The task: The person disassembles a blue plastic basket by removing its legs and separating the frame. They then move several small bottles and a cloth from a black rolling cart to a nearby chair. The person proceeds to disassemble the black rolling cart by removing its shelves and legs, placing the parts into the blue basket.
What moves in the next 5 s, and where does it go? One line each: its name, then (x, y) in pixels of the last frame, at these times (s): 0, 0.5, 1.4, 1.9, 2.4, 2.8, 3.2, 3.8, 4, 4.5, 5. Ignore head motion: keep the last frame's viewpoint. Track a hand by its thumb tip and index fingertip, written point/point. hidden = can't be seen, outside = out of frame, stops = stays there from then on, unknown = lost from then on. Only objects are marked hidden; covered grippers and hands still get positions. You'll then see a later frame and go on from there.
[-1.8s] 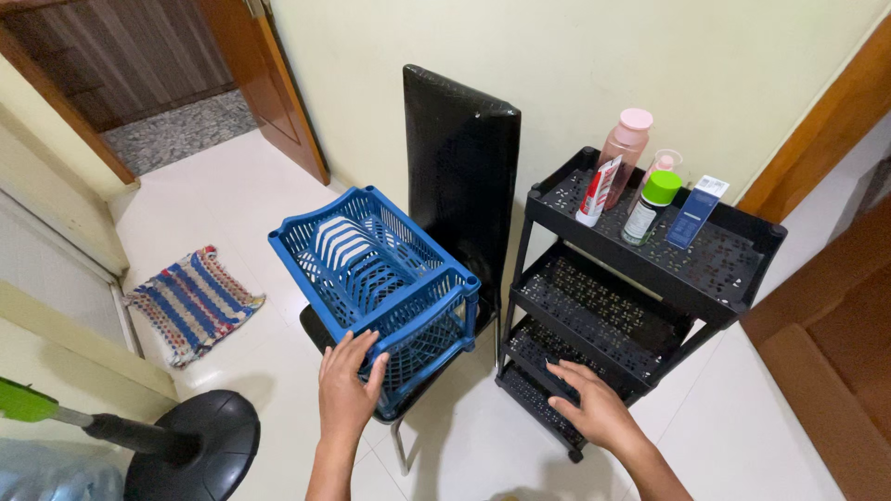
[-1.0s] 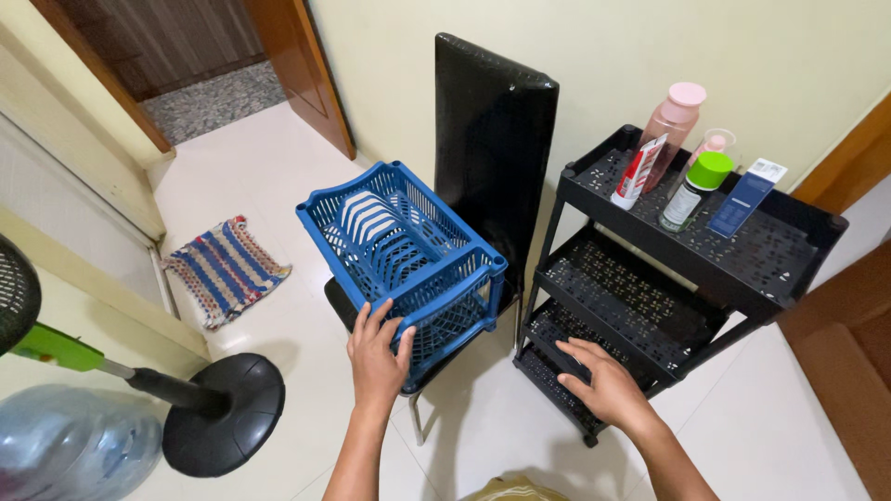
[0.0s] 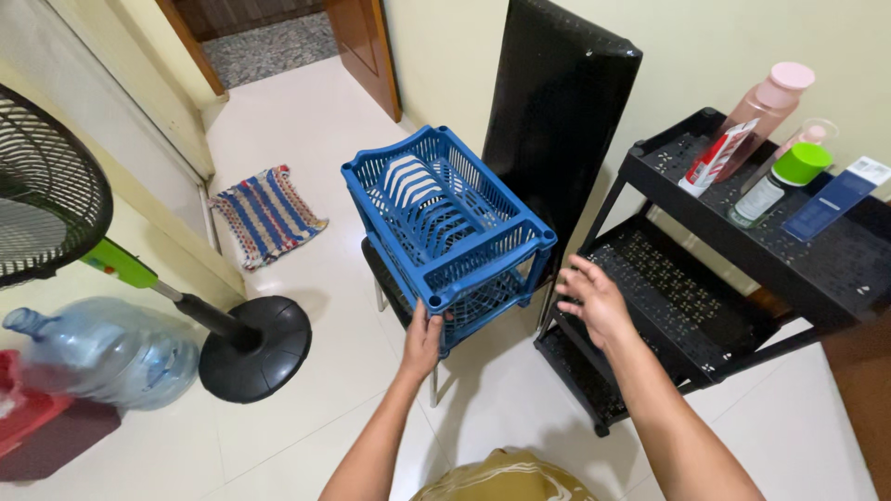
blue dish rack tray with plate slots: (444, 212) (450, 211) (450, 212) (444, 205) (427, 216) (427, 210) (426, 217) (426, 238) (422, 257) (420, 248) (415, 245)
blue lattice basket tray: (457, 289) (428, 278) (425, 278) (444, 280) (445, 286) (443, 281) (442, 286) (452, 305) (459, 317) (428, 323) (433, 323)
blue plastic leg tube: (536, 269) (550, 252) (546, 265) (538, 262) hidden hidden hidden hidden hidden hidden hidden
blue plastic leg tube: hidden hidden hidden hidden hidden hidden hidden (441, 355) (470, 369) (518, 338) (534, 290)
left hand: (439, 316)/(435, 294) (470, 312)/(449, 284) (463, 317)/(450, 292) (451, 315)/(425, 286) (419, 318)/(366, 306) (421, 320)/(384, 296) (411, 312)/(365, 297) (339, 265)/(307, 254) (334, 274)/(305, 249) (320, 304)/(313, 292) (319, 321)/(316, 315)
right hand: (571, 274)/(571, 258) (507, 282)/(498, 285) (498, 271)/(486, 275) (505, 288)/(499, 287) (506, 283)/(506, 267) (508, 274)/(511, 260) (504, 273)/(508, 259) (522, 254)/(517, 242) (526, 245)/(519, 233) (521, 210)/(515, 200) (544, 225)/(542, 200)

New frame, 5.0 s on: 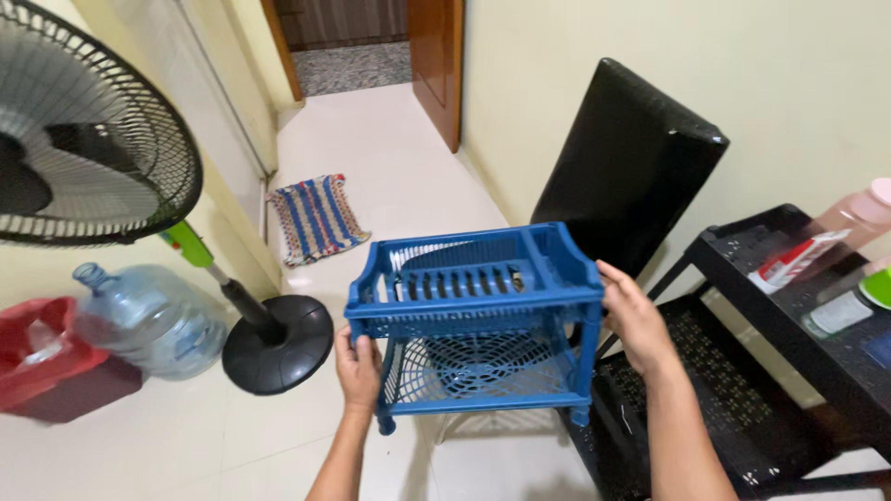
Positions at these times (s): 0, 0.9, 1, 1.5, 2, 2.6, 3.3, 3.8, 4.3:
blue dish rack tray with plate slots: (473, 281) (483, 262) (489, 263) (476, 260) (521, 349) (524, 449) (526, 482) outside outside
blue lattice basket tray: (476, 362) (421, 314) (423, 313) (417, 310) (389, 312) (388, 321) (394, 414) (409, 464) outside
blue plastic leg tube: hidden (429, 363) (431, 362) (411, 364) (346, 356) (308, 388) (281, 497) outside outside
blue plastic leg tube: hidden (366, 265) (370, 261) (364, 270) (303, 285) (276, 306) (281, 380) (293, 408) (383, 406)
blue plastic leg tube: hidden hidden hidden hidden (508, 239) (414, 216) (437, 302) (473, 360) (567, 459)
blue plastic leg tube: (586, 351) (566, 310) (570, 314) (573, 308) (527, 287) (479, 266) (491, 386) (523, 478) outside
left hand: (365, 335)/(363, 329) (451, 354)/(428, 337) (452, 357)/(424, 333) (425, 359)/(397, 329) (347, 344)/(350, 341) (307, 380)/(307, 372) outside/(269, 477) outside outside/(339, 468)
right hand: (608, 288)/(608, 261) (475, 345)/(467, 328) (477, 348)/(467, 332) (477, 357)/(481, 357) (505, 462)/(511, 462) outside outside outside/(559, 474) outside

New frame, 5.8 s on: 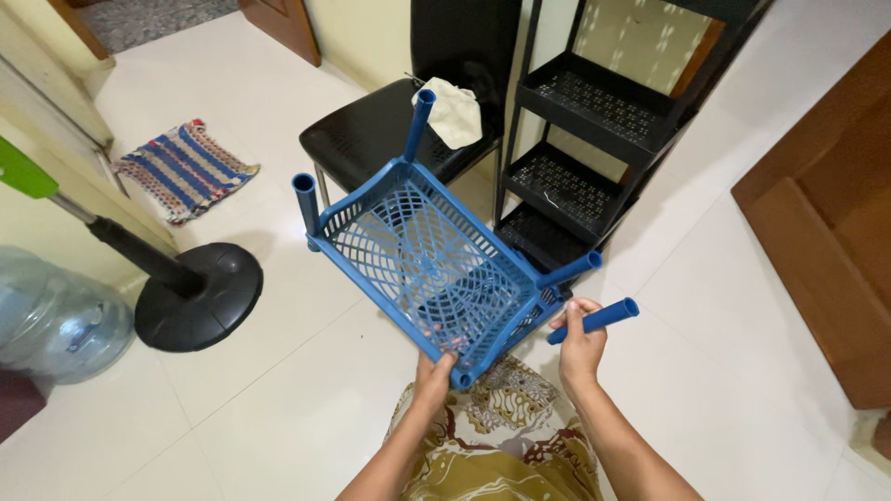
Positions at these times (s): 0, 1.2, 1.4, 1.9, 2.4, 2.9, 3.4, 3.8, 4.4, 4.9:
blue lattice basket tray: (429, 267) (480, 299) (481, 291) (481, 280) (461, 314) (405, 352) (437, 337) (451, 333) (440, 315) (399, 303)
blue plastic leg tube: (308, 206) (421, 199) (445, 178) (480, 164) (507, 207) (437, 249) (461, 242) (469, 236) (502, 227) (516, 236)
blue plastic leg tube: (418, 125) (516, 209) (549, 196) (582, 203) hidden hidden hidden (546, 289) (574, 291) (532, 349)
blue plastic leg tube: (569, 270) (597, 303) (574, 341) (530, 349) (597, 282) (550, 338) (529, 345) hidden hidden hidden
blue plastic leg tube: (594, 320) (615, 313) (591, 356) (551, 353) (621, 286) (560, 342) (539, 346) hidden hidden hidden
left hand: (450, 356)/(436, 328) (463, 355)/(468, 359) (514, 372)/(493, 347) (480, 343)/(467, 331) (432, 371)/(421, 352) (377, 412)/(372, 397) (414, 396)/(414, 384) (419, 385)/(424, 381) (372, 367)/(395, 354) (461, 351)/(437, 338)
right hand: (569, 303)/(570, 296) (577, 309)/(580, 301) (553, 344)/(560, 338) (508, 364)/(514, 356) (589, 284)/(585, 262) (542, 327)/(540, 329) (522, 333)/(518, 336) (544, 310)/(553, 299) (556, 288)/(557, 297) (510, 338)/(509, 355)

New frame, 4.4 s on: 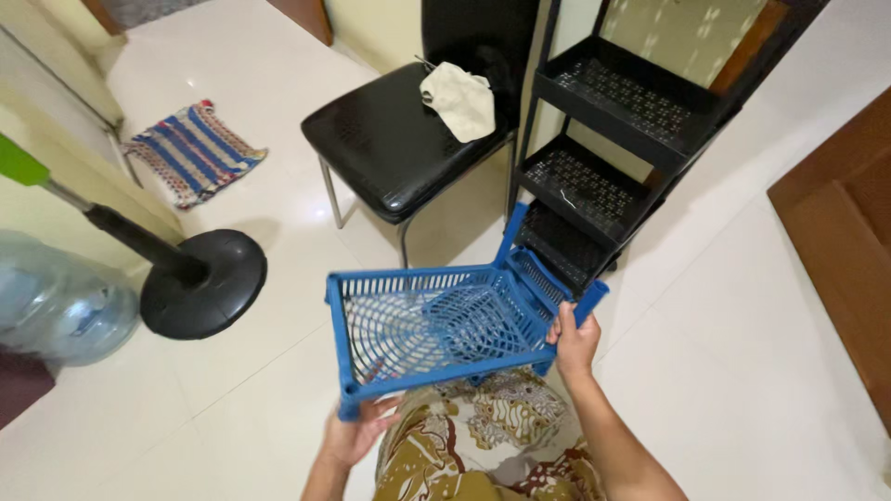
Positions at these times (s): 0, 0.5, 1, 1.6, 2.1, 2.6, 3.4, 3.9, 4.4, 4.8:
blue dish rack tray with plate slots: (515, 306) (515, 306) (515, 306) (515, 306) (515, 306) (515, 306) (515, 306) (515, 306) (493, 315) (499, 307)
blue lattice basket tray: (439, 327) (394, 315) (373, 310) (376, 347) (398, 346) (402, 350) (396, 353) (393, 352) (352, 351) (332, 358)
blue plastic leg tube: (511, 234) (524, 246) (510, 274) (484, 298) (516, 304) (541, 303) (514, 340) (514, 340) hidden hidden
blue plastic leg tube: (586, 305) (536, 367) (578, 329) (513, 333) (513, 333) (513, 333) (513, 333) (513, 333) hidden hidden
left hand: (363, 380)/(391, 365) (459, 367)/(436, 350) (416, 379)/(387, 358) (405, 386)/(383, 378) (408, 396)/(398, 380) (390, 392)/(398, 384) (428, 389)/(425, 383) (433, 371)/(429, 369) (372, 381)/(371, 379) (317, 392)/(304, 398)
right hand: (565, 305)/(566, 314) (510, 360)/(509, 378) (564, 316)/(561, 322) (508, 333)/(509, 331) (492, 303)/(499, 305) (518, 301)/(520, 307) (521, 331)/(519, 329) (518, 335)/(520, 332) (505, 331)/(506, 342) (522, 321)/(524, 325)

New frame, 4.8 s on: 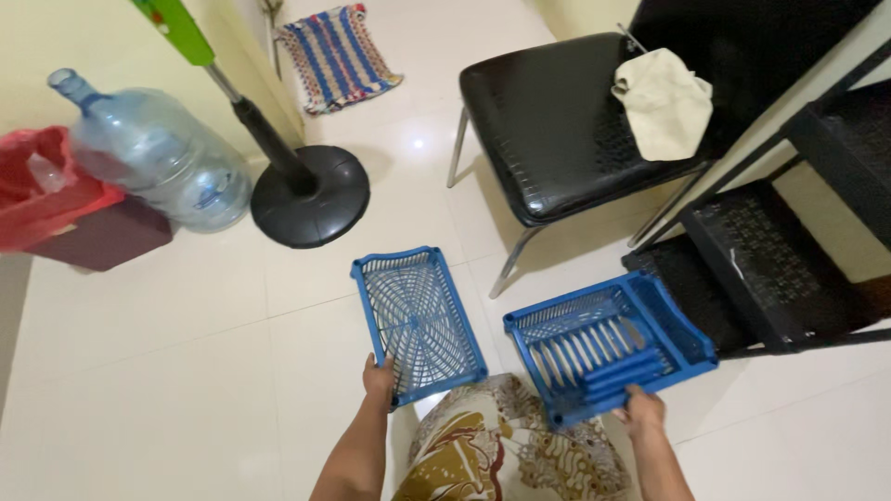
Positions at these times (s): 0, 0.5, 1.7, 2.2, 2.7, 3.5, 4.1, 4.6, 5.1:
blue dish rack tray with plate slots: (607, 348) (484, 392) (408, 342) (426, 289) stops
blue lattice basket tray: (416, 323) (399, 314) hidden hidden hidden hidden hidden hidden hidden
red and white tube: hidden hidden hidden outside outside outside outside (846, 319) (621, 143)
blue and white box: hidden hidden hidden outside outside outside outside outside (670, 180)
left hand: (392, 349)/(378, 347) (404, 346)/(422, 363) (408, 337)/(362, 321) (633, 290)/(635, 280) outside outside outside (825, 327)/(826, 318) (612, 151)/(607, 144)
right hand: (625, 373)/(624, 376) (551, 396)/(544, 398) (559, 395)/(552, 381) (739, 343)/(729, 321) outside outside outside (846, 402)/(853, 376) (650, 196)/(668, 175)

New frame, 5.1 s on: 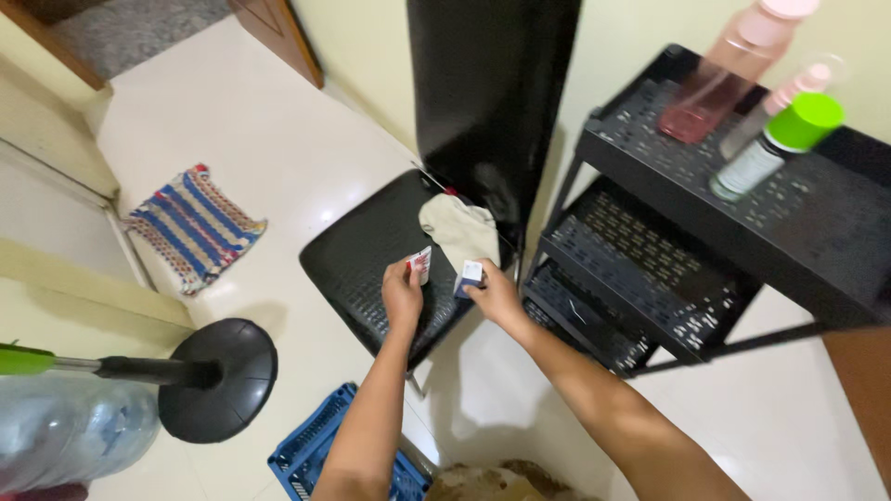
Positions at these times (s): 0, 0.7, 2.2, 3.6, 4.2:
red and white tube: (418, 266) (410, 244) stops
blue and white box: (469, 280) (431, 245) (427, 252) stops
large pink bottle: (727, 72) (727, 72) (766, 38) (399, 226) (382, 269)
spray can with green cap: (773, 147) (773, 147) (773, 147) (490, 239) (426, 272)
left hand: (418, 266)/(413, 259) (416, 251)/(407, 241) (710, 93)/(704, 7) (405, 233)/(379, 190) (397, 277)/(370, 248)
right hand: (466, 288)/(471, 265) (440, 267)/(449, 234) (757, 167)/(818, 105) (492, 260)/(499, 222) (421, 284)/(428, 257)

